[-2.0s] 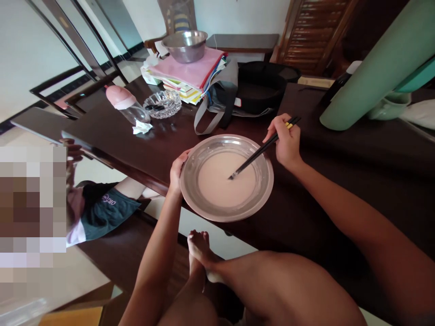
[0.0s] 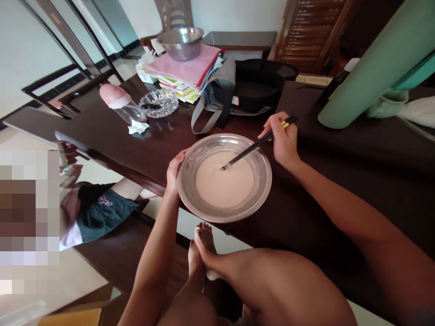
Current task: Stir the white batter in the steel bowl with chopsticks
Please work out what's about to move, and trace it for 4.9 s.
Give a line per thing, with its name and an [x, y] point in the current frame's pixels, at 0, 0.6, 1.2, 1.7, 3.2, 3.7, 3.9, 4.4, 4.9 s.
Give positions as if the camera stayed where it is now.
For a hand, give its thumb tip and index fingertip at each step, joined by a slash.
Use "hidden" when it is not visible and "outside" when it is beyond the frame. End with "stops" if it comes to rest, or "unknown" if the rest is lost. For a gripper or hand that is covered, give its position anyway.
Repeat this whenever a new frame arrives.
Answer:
pair of black chopsticks with gold bands: [259, 143] [253, 148] [253, 155] [260, 143] [255, 154] [258, 144] [251, 156] [265, 143] [252, 154]

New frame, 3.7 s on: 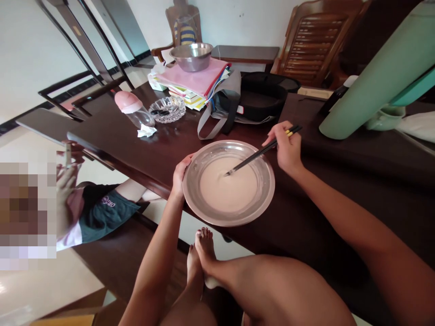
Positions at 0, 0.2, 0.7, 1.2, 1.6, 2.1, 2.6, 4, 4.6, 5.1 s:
pair of black chopsticks with gold bands: [263, 151] [256, 163] [269, 150] [257, 161] [258, 154] [268, 157] [257, 153] [264, 152] [260, 153] [262, 161]

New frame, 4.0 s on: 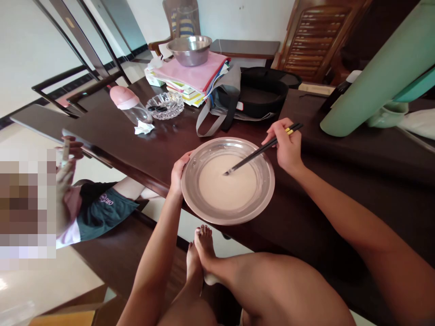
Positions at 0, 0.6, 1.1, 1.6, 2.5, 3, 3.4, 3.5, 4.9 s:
pair of black chopsticks with gold bands: [263, 149] [259, 150] [262, 159] [260, 150] [256, 158] [268, 151] [263, 158] [256, 155] [266, 147]

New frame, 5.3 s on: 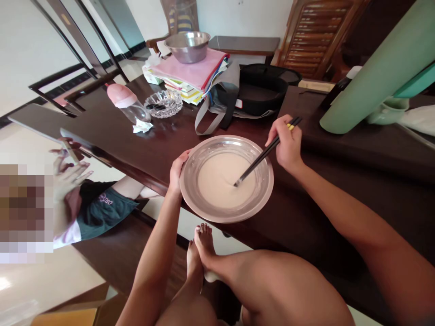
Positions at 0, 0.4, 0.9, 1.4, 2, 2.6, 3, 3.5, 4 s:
pair of black chopsticks with gold bands: [267, 151] [261, 155] [258, 147] [256, 158] [263, 152] [266, 147] [266, 152] [257, 150] [265, 149]

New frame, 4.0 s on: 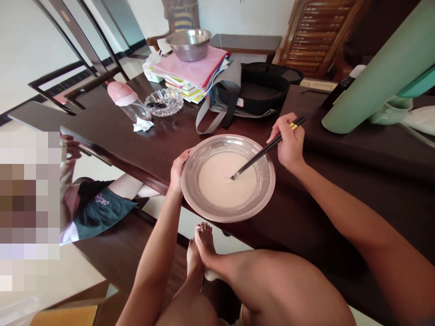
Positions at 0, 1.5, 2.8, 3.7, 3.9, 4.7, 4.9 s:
pair of black chopsticks with gold bands: [267, 149] [256, 150] [255, 156] [269, 148] [259, 150] [275, 146] [262, 148]
right hand: [279, 119]/[272, 131] [273, 122]/[265, 125] [271, 123]/[262, 128] [277, 121]/[269, 124] [272, 122]/[264, 123] [282, 116]/[272, 123] [277, 118]/[267, 122]

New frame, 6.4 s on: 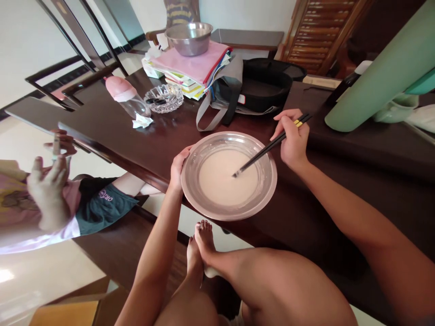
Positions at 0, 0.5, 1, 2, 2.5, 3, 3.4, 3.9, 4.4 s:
pair of black chopsticks with gold bands: [271, 146] [257, 153] [271, 140] [268, 142] [262, 153] [267, 141] [271, 144] [258, 150] [273, 146]

